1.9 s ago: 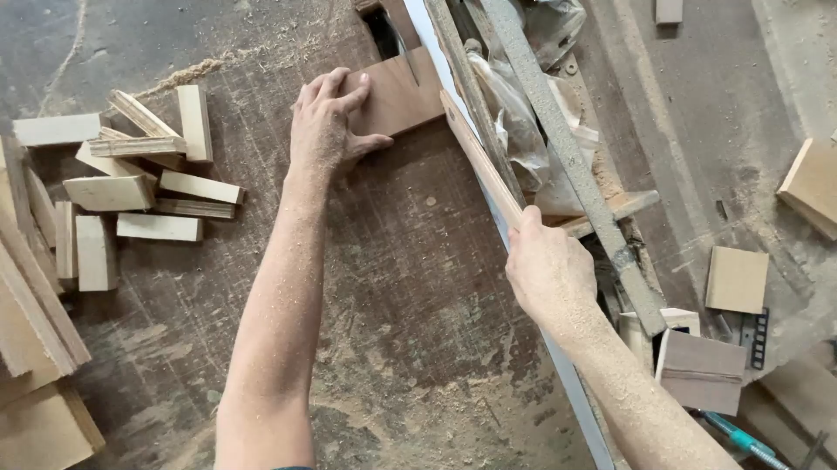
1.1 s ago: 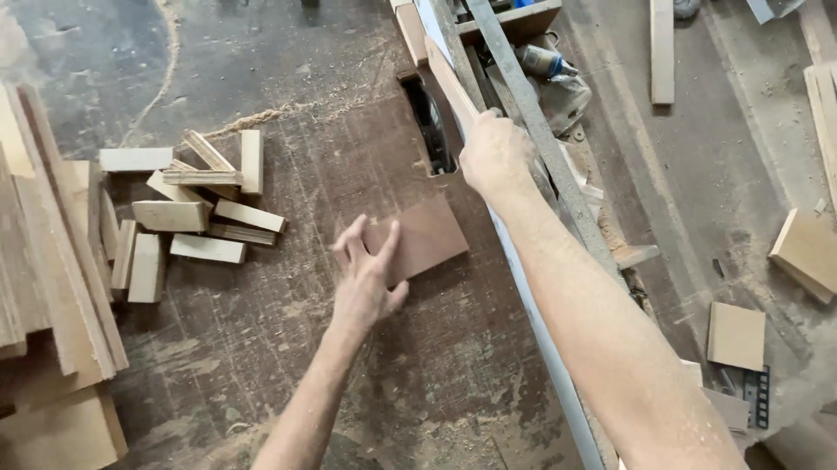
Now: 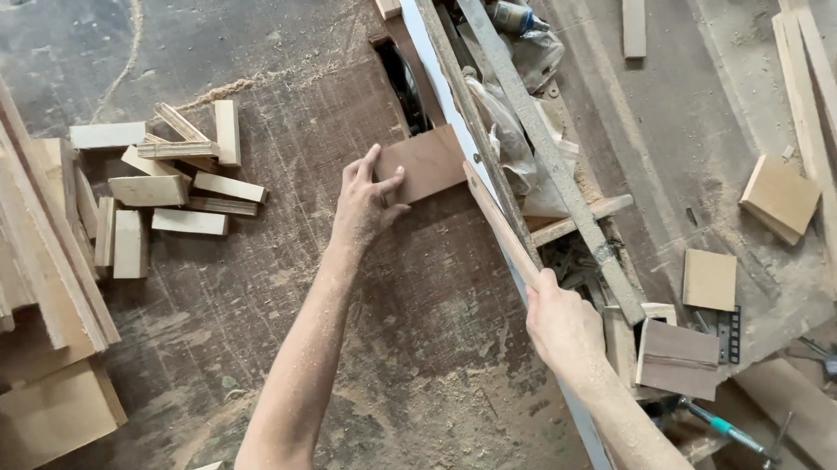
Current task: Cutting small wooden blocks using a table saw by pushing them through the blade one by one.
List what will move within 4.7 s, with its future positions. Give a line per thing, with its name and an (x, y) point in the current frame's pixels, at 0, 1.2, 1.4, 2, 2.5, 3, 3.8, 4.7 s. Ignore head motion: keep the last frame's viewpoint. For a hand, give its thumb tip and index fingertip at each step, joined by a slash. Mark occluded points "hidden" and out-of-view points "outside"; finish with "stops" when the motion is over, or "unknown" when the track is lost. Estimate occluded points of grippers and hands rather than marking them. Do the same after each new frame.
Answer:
long wooden push stick: (504, 227) (430, 57) (450, 35) (518, 263) (484, 187) (451, 115) (527, 263) (486, 195)
reddish-brown plywood board: (418, 166) (409, 186) (439, 201) (445, 191) (413, 127) (384, 81) (455, 197) (423, 128)
left hand: (404, 211)/(401, 176) (400, 232)/(400, 191) (429, 245)/(423, 211) (433, 232)/(430, 217) (404, 162)/(401, 152) (382, 114)/(378, 107) (449, 236)/(448, 226) (418, 166)/(413, 155)
right hand: (533, 288)/(545, 299) (460, 110)/(469, 110) (488, 117)/(494, 121) (547, 327)/(561, 333) (508, 249)/(522, 254) (476, 173)/(489, 176) (563, 331)/(579, 334) (510, 257)/(525, 262)

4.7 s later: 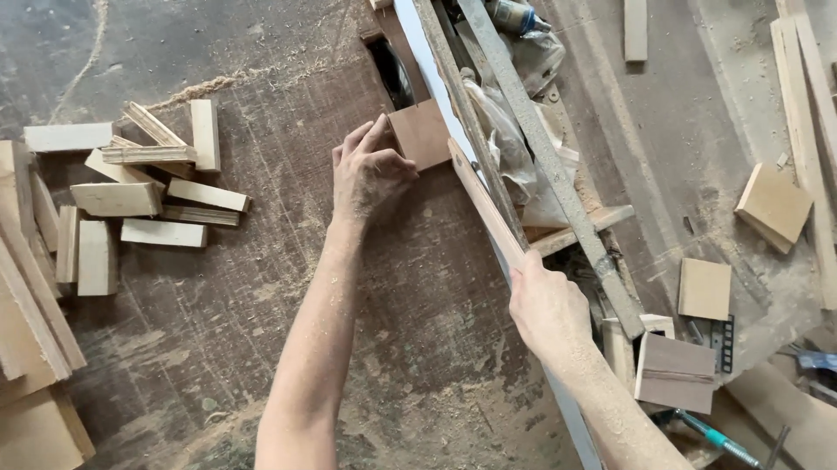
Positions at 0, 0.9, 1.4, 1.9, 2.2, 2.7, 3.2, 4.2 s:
long wooden push stick: (488, 209) (457, 139) (416, 33) (542, 315) (527, 297) (493, 219) (478, 190) (465, 157)
reddish-brown plywood board: (421, 136) (387, 79) (385, 223) (466, 219) (468, 217) (436, 141) (423, 118) (406, 85)
left hand: (415, 176)/(410, 165) (388, 117)/(383, 108) (386, 262)/(381, 251) (469, 251)/(466, 253) (469, 251)/(455, 247) (440, 177)/(423, 173) (393, 120)/(388, 121) (400, 95)/(392, 101)
right hand: (513, 277)/(529, 281) (488, 204)/(501, 211) (446, 92)/(464, 92) (574, 394)/(592, 394) (556, 370)/(573, 373) (519, 287)/(533, 288) (503, 258)/(517, 264) (490, 223)/(506, 228)

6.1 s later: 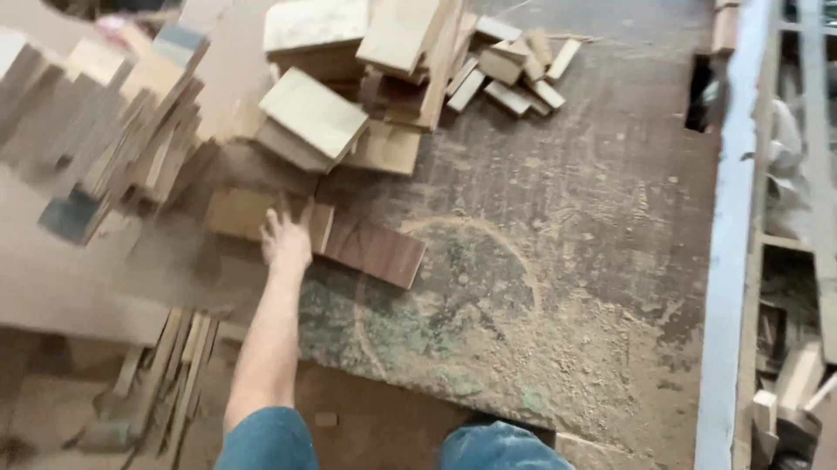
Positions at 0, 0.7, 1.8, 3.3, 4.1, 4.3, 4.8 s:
long wooden push stick: hidden outside (743, 323) (755, 216) (728, 355) (746, 316) (748, 235)
light tan plywood board: (265, 219) (632, 238) (646, 224) (658, 147) (653, 219) (656, 196) (652, 160)
left hand: (297, 242)/(311, 202) (679, 274)/(698, 210) (654, 257)/(680, 218) (663, 181)/(686, 134) (652, 255)/(672, 208) (657, 232)/(674, 187) (654, 190)/(672, 150)
right hand: (771, 420)/(770, 443) outside (742, 382)/(749, 396) (761, 267)/(767, 284) (728, 419)/(739, 439) (746, 374)/(754, 392) (752, 284)/(758, 299)

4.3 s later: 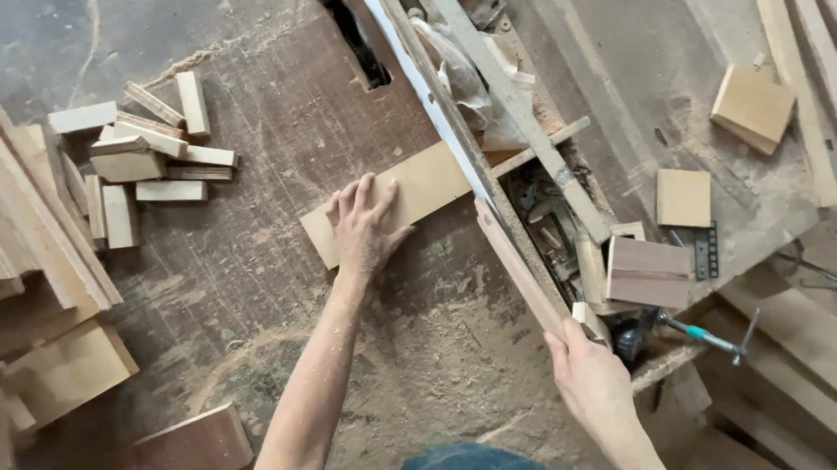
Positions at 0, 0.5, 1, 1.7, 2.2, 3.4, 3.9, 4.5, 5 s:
long wooden push stick: (523, 274) (477, 196) (444, 135) (419, 93) (412, 82) outside (491, 201) (474, 193) (439, 135)
light tan plywood board: (387, 204) (359, 165) (329, 110) (307, 72) (302, 65) (302, 171) (377, 162) (374, 146) (350, 95)
left hand: (414, 235)/(394, 186) (385, 191)/(368, 143) (354, 142)/(339, 91) (343, 102)/(321, 53) (338, 92)/(314, 42) (301, 222)/(278, 158) (380, 206)/(359, 156) (376, 190)/(357, 141) (342, 145)/(330, 96)
right hand: (550, 340)/(565, 347) (507, 249)/(520, 254) (470, 191)/(484, 196) (448, 146)/(462, 153) (444, 134)/(456, 140) (402, 29)/(412, 37) (524, 260)/(542, 271) (505, 244)/(517, 247) (464, 191)/(479, 195)

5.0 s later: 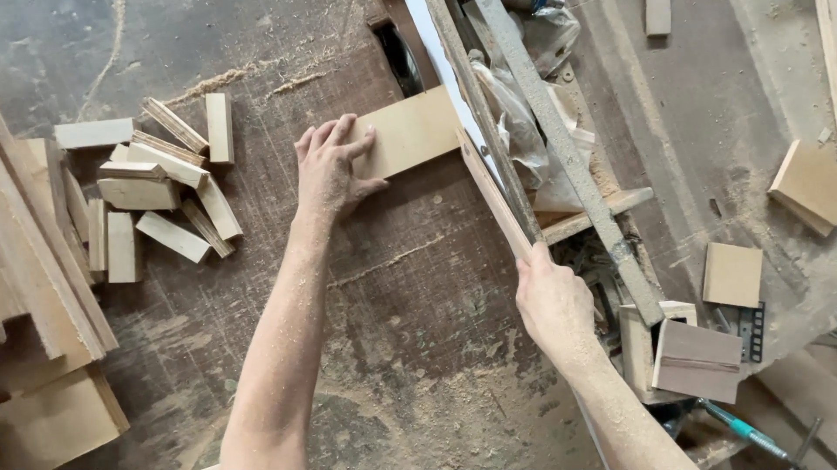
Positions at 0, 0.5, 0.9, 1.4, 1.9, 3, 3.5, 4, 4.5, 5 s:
long wooden push stick: (494, 197) (479, 158) (465, 125) (436, 36) (548, 281) (487, 173) (468, 126) (432, 31) (539, 277) (512, 227)
light tan plywood board: (395, 136) (381, 101) (367, 76) (399, 198) (431, 200) (393, 114) (368, 77) (411, 199) (435, 201) (417, 160)
left hand: (379, 189)/(373, 134) (365, 153)/(358, 96) (361, 128)/(345, 72) (371, 250)/(371, 189) (407, 255)/(402, 208) (374, 171)/(366, 122) (358, 125)/(347, 83) (390, 249)/(382, 197) (416, 245)/(407, 205) (400, 211)/(391, 170)
right hand: (518, 265)/(532, 269) (501, 225)/(513, 230) (492, 186)/(505, 195) (473, 89)/(484, 93) (579, 350)/(591, 356) (511, 242)/(526, 247) (493, 186)/(506, 196) (469, 89)/(478, 90) (574, 347)/(590, 352) (539, 295)/(554, 300)

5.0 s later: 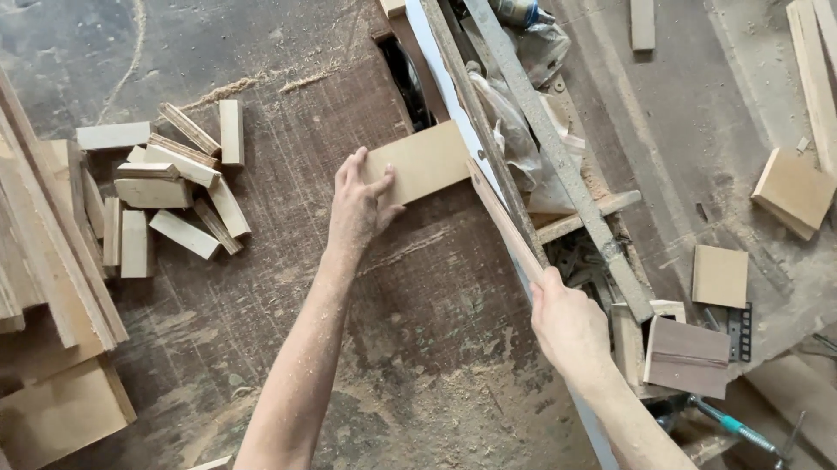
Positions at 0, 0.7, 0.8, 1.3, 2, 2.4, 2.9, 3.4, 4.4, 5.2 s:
long wooden push stick: (506, 225) (475, 153) (471, 144) (431, 60) (527, 269) (503, 215) (477, 159) (453, 109) (527, 270) (479, 169)
light tan plywood board: (416, 163) (390, 101) (386, 95) (394, 175) (440, 193) (419, 149) (397, 103) (379, 90) (451, 198) (410, 107)
left hand: (399, 211)/(392, 172) (374, 151)/(367, 109) (371, 142)/(365, 101) (383, 219)/(376, 177) (427, 232)/(421, 209) (407, 192)/(400, 167) (389, 147)/(382, 121) (373, 133)/(366, 108) (440, 234)/(437, 225) (403, 146)/(399, 138)
right hand: (532, 288)/(546, 293) (499, 216)/(512, 221) (495, 207)/(508, 212) (469, 116)/(472, 111) (559, 332)/(571, 338) (526, 278)/(539, 281) (500, 224)/(514, 228) (473, 166)/(485, 169) (554, 335)/(565, 339) (501, 231)/(514, 239)

